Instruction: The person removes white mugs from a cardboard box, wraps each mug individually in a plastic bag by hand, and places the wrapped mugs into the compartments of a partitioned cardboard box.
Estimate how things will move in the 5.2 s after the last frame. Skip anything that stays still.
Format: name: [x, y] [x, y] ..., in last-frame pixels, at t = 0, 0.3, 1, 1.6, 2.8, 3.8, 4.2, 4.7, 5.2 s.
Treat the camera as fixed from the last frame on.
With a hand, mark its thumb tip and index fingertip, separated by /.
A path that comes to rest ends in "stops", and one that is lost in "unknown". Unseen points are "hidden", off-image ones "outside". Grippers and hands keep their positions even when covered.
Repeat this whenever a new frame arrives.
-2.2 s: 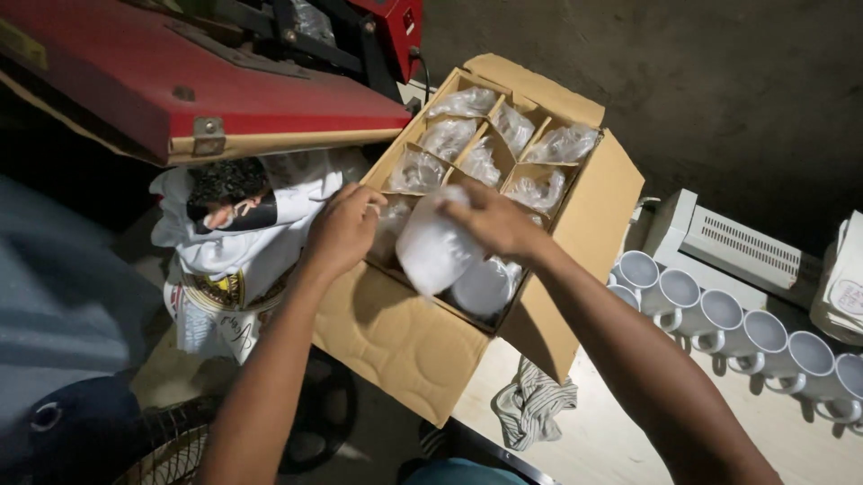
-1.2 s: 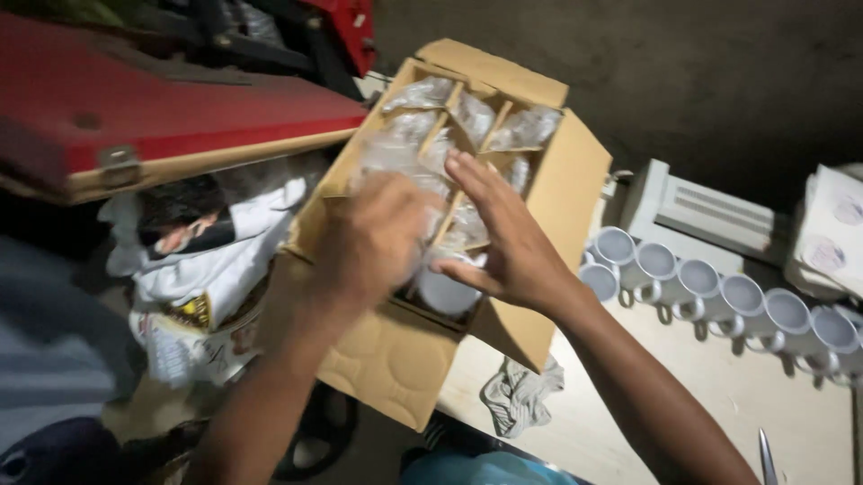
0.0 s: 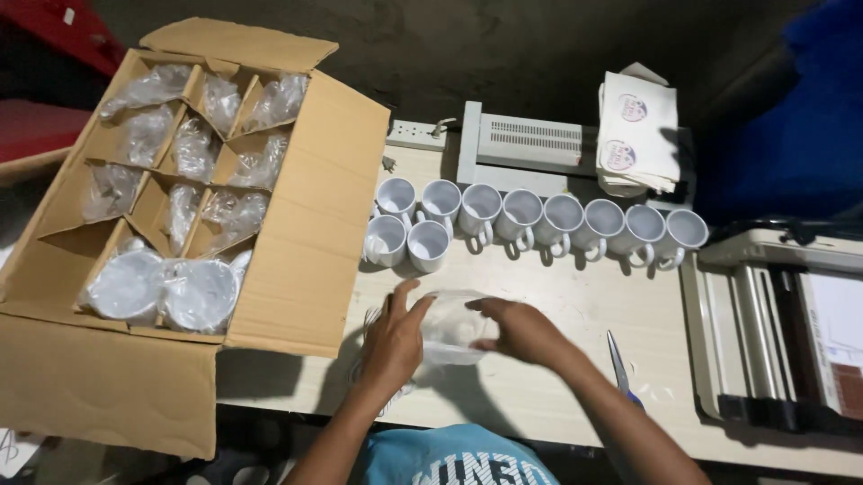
white mug: [427, 245] [427, 245] [479, 269] [515, 311] [507, 305] [486, 321] [509, 322] [508, 324] [501, 309]
clear plastic bag: [452, 327] [442, 317] [442, 321] [505, 289] [525, 330] [497, 307] [508, 327] [508, 326] [499, 308]
left hand: [412, 327]/[429, 298] [407, 329]/[413, 290] [409, 320]/[413, 288] [485, 312]/[494, 262] [489, 283]/[492, 269] [459, 299]/[486, 301] [474, 294]/[508, 304] [484, 296]/[521, 310] [467, 285]/[495, 293]
right hand: [480, 343]/[477, 299] [452, 253]/[447, 242] [474, 286]/[480, 279] [511, 352]/[506, 334] [516, 357]/[511, 343] [552, 332]/[551, 318] [517, 340]/[528, 255] [517, 348]/[526, 319] [501, 343]/[516, 317]

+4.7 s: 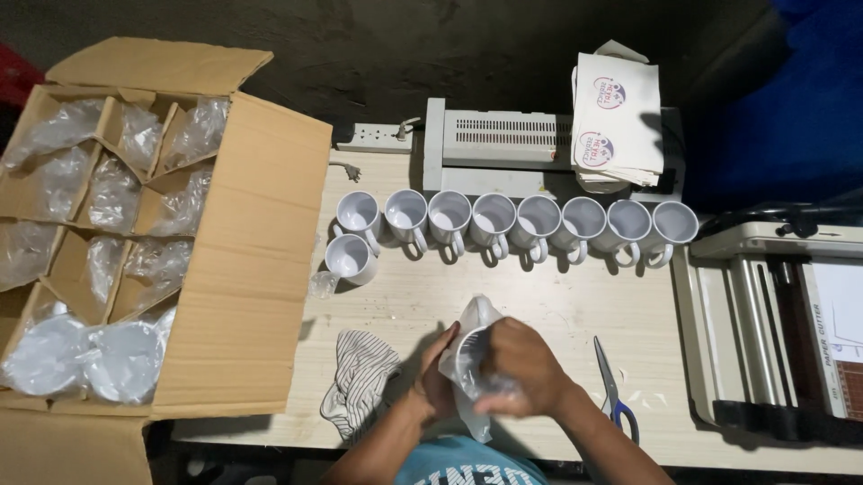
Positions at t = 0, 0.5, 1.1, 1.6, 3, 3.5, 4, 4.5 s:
white mug: [476, 358] [468, 342] [467, 337] [356, 362] outside outside [1, 343] [1, 343]
clear plastic bag: [476, 362] [465, 342] [464, 337] [356, 365] outside [0, 334] [3, 341] [3, 341]
clear plastic bag: [24, 251] [24, 251] [24, 251] [24, 251] [24, 251] [11, 266] [184, 371] [422, 346]
left hand: [454, 324]/[495, 336] [434, 315]/[468, 317] [424, 324]/[441, 302] [325, 407]/[289, 342] outside outside [123, 365]/[127, 343] [346, 315]/[348, 304]
right hand: [478, 397]/[490, 360] [461, 391]/[480, 358] [465, 379]/[495, 315] [366, 382]/[381, 299] outside [21, 292]/[55, 268] [256, 367]/[234, 349] [499, 353]/[504, 352]

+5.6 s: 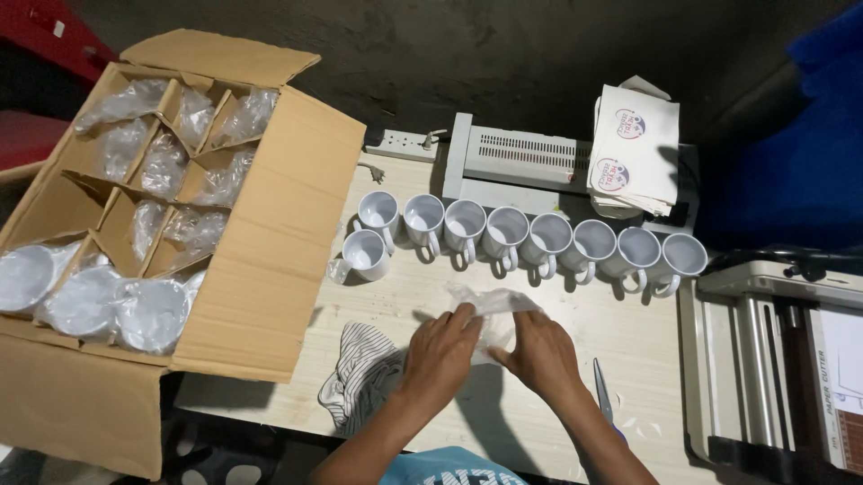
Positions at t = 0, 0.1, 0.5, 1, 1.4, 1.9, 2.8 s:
white mug: [506, 230] [506, 230] [506, 230] [506, 230] [505, 229] [543, 280] [520, 301]
clear plastic bag: [492, 315] [489, 327] [461, 342] [468, 347] [471, 335] [462, 331] [512, 297]
left hand: [464, 342]/[476, 321] [453, 337]/[465, 311] [427, 317]/[436, 294] [429, 344]/[437, 306] [431, 334]/[440, 294] [425, 328]/[433, 292] [508, 368]/[541, 345]
right hand: [490, 352]/[515, 305] [489, 361]/[511, 297] [487, 381]/[498, 381] [514, 276]/[521, 259] [493, 251]/[499, 242] [553, 293]/[551, 288] [523, 339]/[524, 316]

